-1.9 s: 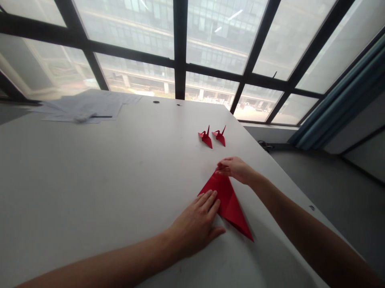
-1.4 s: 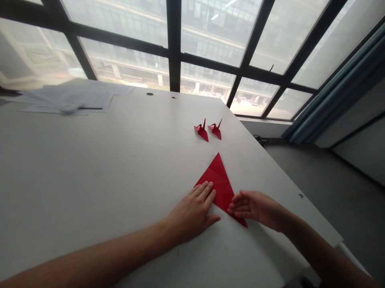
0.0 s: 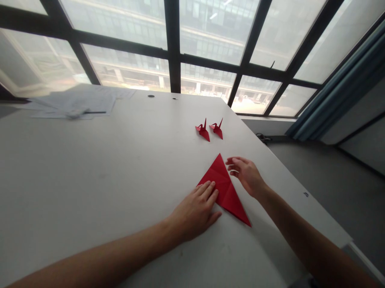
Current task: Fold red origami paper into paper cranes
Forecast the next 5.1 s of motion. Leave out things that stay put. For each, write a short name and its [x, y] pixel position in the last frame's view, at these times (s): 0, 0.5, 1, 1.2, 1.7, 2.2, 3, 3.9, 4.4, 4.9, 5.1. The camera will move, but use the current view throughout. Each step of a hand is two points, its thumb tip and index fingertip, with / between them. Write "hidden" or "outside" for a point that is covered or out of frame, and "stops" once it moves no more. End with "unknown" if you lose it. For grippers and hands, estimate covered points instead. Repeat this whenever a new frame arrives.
red origami paper sheet: [224, 187] [224, 187] [224, 188] [224, 189] [224, 188] [223, 188] [224, 187] [221, 186] [203, 176] [204, 179] [205, 179]
left hand: [222, 213]/[220, 192] [223, 212]/[220, 192] [222, 211]/[221, 192] [222, 212]/[221, 192] [222, 211]/[220, 192] [221, 211]/[220, 191] [221, 210]/[221, 192] [216, 203]/[218, 195] [182, 158]/[186, 158] [185, 159]/[188, 160] [185, 160]/[189, 160]
right hand: [232, 158]/[228, 161] [229, 181]/[234, 189] [222, 166]/[227, 170] [218, 159]/[222, 161] [220, 148]/[220, 150] [224, 173]/[229, 175] [243, 209]/[251, 216] [227, 186]/[219, 181] [203, 194]/[200, 182] [207, 190]/[203, 185] [205, 199]/[202, 174]

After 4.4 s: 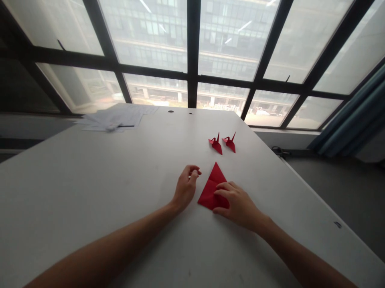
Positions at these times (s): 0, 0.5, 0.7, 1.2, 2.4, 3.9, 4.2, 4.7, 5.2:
red origami paper sheet: [215, 190] [217, 193] [217, 194] [223, 194] [224, 198] [238, 172] [212, 174] [209, 192] [211, 192]
left hand: [196, 170]/[199, 170] [199, 172]/[202, 172] [199, 172]/[202, 172] [200, 174]/[203, 173] [214, 198]/[216, 186] [194, 166]/[194, 158] [168, 151]/[165, 140] [202, 194]/[208, 176] [199, 189]/[207, 176]
right hand: [215, 209]/[213, 196] [219, 206]/[215, 199] [217, 215]/[214, 187] [234, 187]/[230, 190] [232, 199]/[224, 182] [257, 170]/[252, 167] [228, 201]/[216, 202] [220, 201]/[217, 180] [225, 202]/[221, 179]

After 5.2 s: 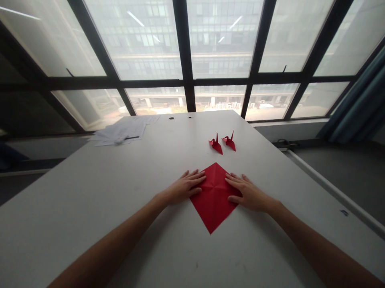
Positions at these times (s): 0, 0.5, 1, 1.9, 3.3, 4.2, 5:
red origami paper sheet: [214, 190] [216, 194] [216, 195] [216, 190] [212, 191] [213, 190] [217, 201]
left hand: [202, 189]/[209, 176] [200, 193]/[207, 179] [200, 193]/[205, 188] [191, 182]/[193, 185] [198, 185]/[199, 187] [197, 182]/[198, 182] [199, 190]/[209, 184]
right hand: [228, 199]/[223, 178] [231, 200]/[224, 180] [230, 198]/[223, 187] [239, 187]/[236, 189] [233, 189]/[228, 189] [232, 184]/[229, 185] [232, 189]/[225, 181]

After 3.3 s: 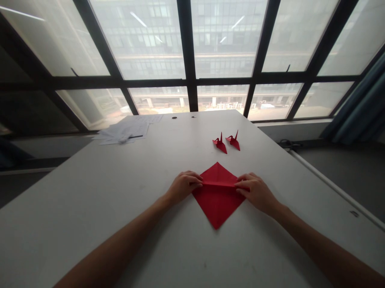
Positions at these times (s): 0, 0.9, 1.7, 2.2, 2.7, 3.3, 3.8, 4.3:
red origami paper sheet: [218, 190] [219, 189] [222, 200] [218, 197] [218, 198] [221, 194] [221, 193] [221, 202]
left hand: [203, 184]/[204, 185] [202, 181]/[203, 181] [205, 189]/[215, 183] [202, 187]/[210, 180] [205, 191]/[212, 183] [210, 198]/[215, 181] [209, 195]/[213, 184] [203, 185]/[206, 172]
right hand: [238, 188]/[233, 188] [238, 183]/[235, 184] [237, 188]/[230, 180] [231, 201]/[229, 186] [235, 197]/[227, 187] [233, 197]/[228, 180] [234, 194]/[230, 180] [235, 191]/[233, 175]

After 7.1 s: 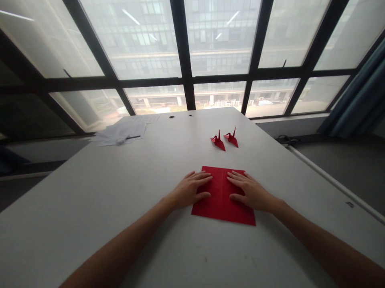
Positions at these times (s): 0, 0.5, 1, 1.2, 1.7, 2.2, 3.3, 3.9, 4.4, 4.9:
red origami paper sheet: [223, 193] [221, 191] [220, 189] [220, 188] [219, 188] [220, 188] [219, 196] [218, 214] [221, 212] [223, 211]
left hand: [209, 194]/[215, 178] [207, 187]/[213, 182] [207, 185]/[208, 187] [207, 181]/[207, 184] [207, 184]/[207, 188] [206, 183]/[208, 187] [210, 186]/[209, 188] [204, 190]/[210, 184] [207, 200]/[219, 186] [206, 200]/[217, 190]
right hand: [230, 197]/[224, 177] [232, 194]/[224, 180] [234, 187]/[230, 187] [235, 182]/[230, 183] [234, 185]/[231, 186] [235, 183]/[233, 185] [229, 185]/[225, 189] [227, 193]/[223, 196] [230, 191]/[223, 195] [230, 190]/[223, 194]

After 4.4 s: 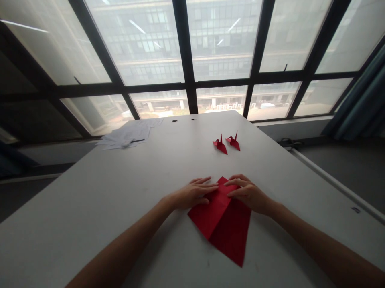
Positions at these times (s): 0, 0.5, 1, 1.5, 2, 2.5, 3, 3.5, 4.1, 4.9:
red origami paper sheet: [224, 215] [226, 214] [225, 213] [225, 211] [223, 198] [222, 197] [222, 196] [223, 192] [224, 186] [223, 203]
left hand: [210, 203]/[222, 189] [209, 203]/[220, 193] [208, 199]/[215, 196] [210, 194]/[218, 189] [208, 195]/[214, 179] [208, 196]/[213, 179] [209, 195]/[213, 188] [206, 182]/[207, 169] [206, 177]/[208, 171] [216, 194]/[214, 193]
right hand: [232, 194]/[226, 198] [233, 193]/[226, 197] [233, 192]/[227, 195] [233, 192]/[225, 191] [232, 201]/[228, 185] [232, 200]/[228, 185] [232, 194]/[229, 191] [236, 185]/[231, 184] [237, 182]/[234, 180] [230, 195]/[228, 195]

